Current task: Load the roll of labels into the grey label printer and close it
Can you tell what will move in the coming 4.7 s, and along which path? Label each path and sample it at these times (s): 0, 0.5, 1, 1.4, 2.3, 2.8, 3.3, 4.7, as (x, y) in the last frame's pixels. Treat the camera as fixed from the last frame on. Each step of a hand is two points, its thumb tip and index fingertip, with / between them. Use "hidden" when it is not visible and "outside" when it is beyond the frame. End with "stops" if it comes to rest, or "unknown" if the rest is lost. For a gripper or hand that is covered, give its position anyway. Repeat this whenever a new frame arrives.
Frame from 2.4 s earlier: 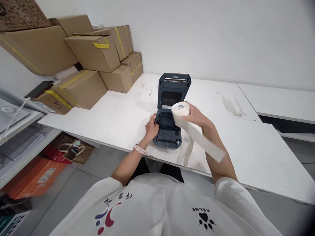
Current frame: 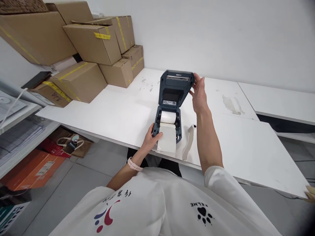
grey label printer: (169, 115) (169, 120) (169, 122) (169, 121) (169, 121) (170, 114) stops
left hand: (161, 130)/(154, 122) (159, 123)/(153, 116) (163, 127)/(160, 119) (164, 144)/(161, 150) (153, 128)/(154, 122) (158, 117)/(157, 108) (158, 121)/(158, 114) (158, 121)/(158, 114)
right hand: (202, 79)/(193, 71) (179, 126)/(185, 117) (175, 128)/(181, 120) (176, 128)/(180, 119) (181, 126)/(184, 119) (188, 101)/(192, 91) (169, 107)/(170, 98) (195, 122)/(196, 112)

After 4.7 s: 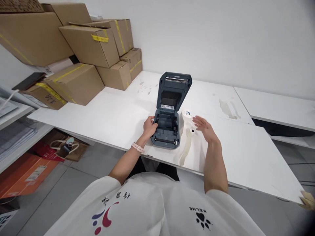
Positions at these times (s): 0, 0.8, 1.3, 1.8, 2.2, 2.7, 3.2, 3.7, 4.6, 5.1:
grey label printer: (168, 119) (168, 119) (168, 119) (168, 119) (168, 119) (168, 119) (167, 120) (166, 126) stops
small white label roll: (192, 132) (164, 123) (165, 126) stops
left hand: (156, 125)/(156, 118) (156, 125)/(156, 118) (158, 124)/(156, 117) (160, 124)/(157, 116) (161, 123)/(156, 116) (162, 124)/(157, 117) (164, 144)/(152, 129) (151, 132)/(151, 128) (158, 146)/(158, 154) (153, 142)/(154, 149)
right hand: (193, 127)/(194, 117) (164, 123)/(160, 119) (161, 140)/(160, 134) (158, 142)/(158, 135) (160, 143)/(158, 136) (160, 145)/(159, 137) (199, 73)/(190, 69) (174, 129)/(177, 118) (173, 131)/(179, 122) (168, 128)/(181, 115)

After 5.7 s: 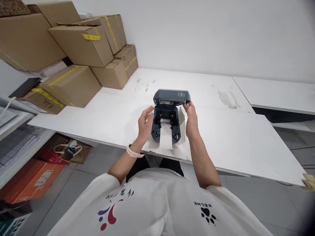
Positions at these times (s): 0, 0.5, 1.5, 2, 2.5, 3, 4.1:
large white label roll: (186, 109) (186, 109) (186, 109) (189, 110) (178, 106) (164, 115) (165, 117)
small white label roll: (165, 122) (165, 122) (197, 122) (193, 121) stops
left hand: (153, 115)/(153, 108) (158, 121)/(154, 108) stops
right hand: (189, 106)/(187, 98) (170, 108)/(168, 102) (193, 125)/(194, 120) (185, 114)/(188, 103) (170, 113)/(168, 101) (163, 122)/(161, 112) (162, 136)/(160, 128)

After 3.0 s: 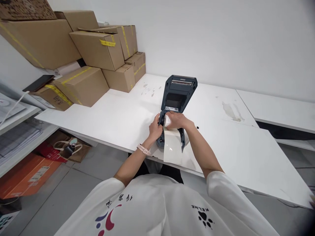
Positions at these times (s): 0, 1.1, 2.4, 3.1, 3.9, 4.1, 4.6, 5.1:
grey label printer: (172, 122) (172, 122) (173, 126) (172, 127) stops
left hand: (160, 126)/(159, 114) (161, 125)/(162, 115) (157, 135)/(152, 128) (166, 134)/(161, 127) (169, 152)/(163, 156) (163, 153)/(161, 156) (162, 139)/(157, 129) (155, 134)/(158, 129)
right hand: (168, 127)/(166, 118) (167, 141)/(164, 133) (184, 135)/(180, 127) (179, 139)/(183, 130) (177, 133)/(185, 124) (175, 131)/(185, 121) (175, 132)/(186, 120) (177, 130)/(186, 118)

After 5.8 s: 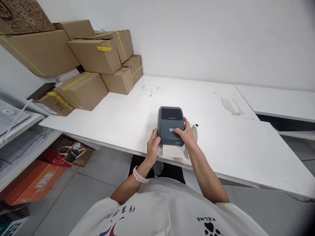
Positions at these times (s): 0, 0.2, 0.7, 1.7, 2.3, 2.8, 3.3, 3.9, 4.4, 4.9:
grey label printer: (171, 126) (171, 126) (171, 125) (171, 119) (171, 116) stops
large white label roll: hidden hidden hidden (170, 121) (169, 120) (181, 114) (191, 110) stops
small white label roll: (196, 126) (196, 126) (196, 126) (196, 126) (196, 126) (196, 126) (196, 126) (195, 125) (169, 124) (169, 123)
left hand: (159, 136)/(157, 128) (157, 135)/(157, 128) (158, 135)/(156, 128) (161, 126)/(161, 117) (160, 125)/(164, 116) (161, 125)/(163, 114) (161, 124)/(160, 114) (160, 125)/(162, 115) (160, 125)/(163, 118) (163, 124)/(164, 115)
right hand: (173, 128)/(184, 117) (173, 128)/(184, 117) (173, 127)/(184, 116) (193, 61)/(180, 71) (166, 124)/(164, 117) (182, 117)/(175, 103) (188, 114)/(191, 102) (195, 126)/(190, 125) (168, 123)/(165, 121) (167, 151)/(165, 136)

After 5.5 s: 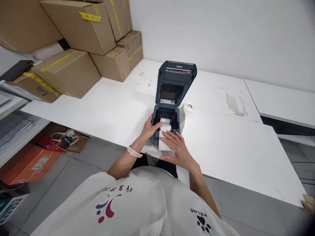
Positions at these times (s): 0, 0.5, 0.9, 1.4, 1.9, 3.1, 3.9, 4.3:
grey label printer: (167, 115) (168, 116) (167, 121) (167, 123) (166, 123) (168, 118) stops
small white label roll: (165, 123) (166, 122) (166, 122) (166, 122) (166, 122) (166, 122) (164, 123) (198, 126)
left hand: (163, 124)/(158, 114) (163, 147)/(150, 128) (160, 147)/(150, 128) (161, 131)/(158, 122) (158, 145)/(156, 154) (156, 118)/(154, 108) (156, 123)/(156, 109) (155, 122)/(155, 109)
right hand: (161, 157)/(159, 141) (210, 69)/(195, 61) (183, 119)/(175, 110) (175, 137)/(170, 126) (176, 137)/(169, 130) (194, 103)/(207, 82) (161, 123)/(158, 122) (196, 129)/(192, 121)

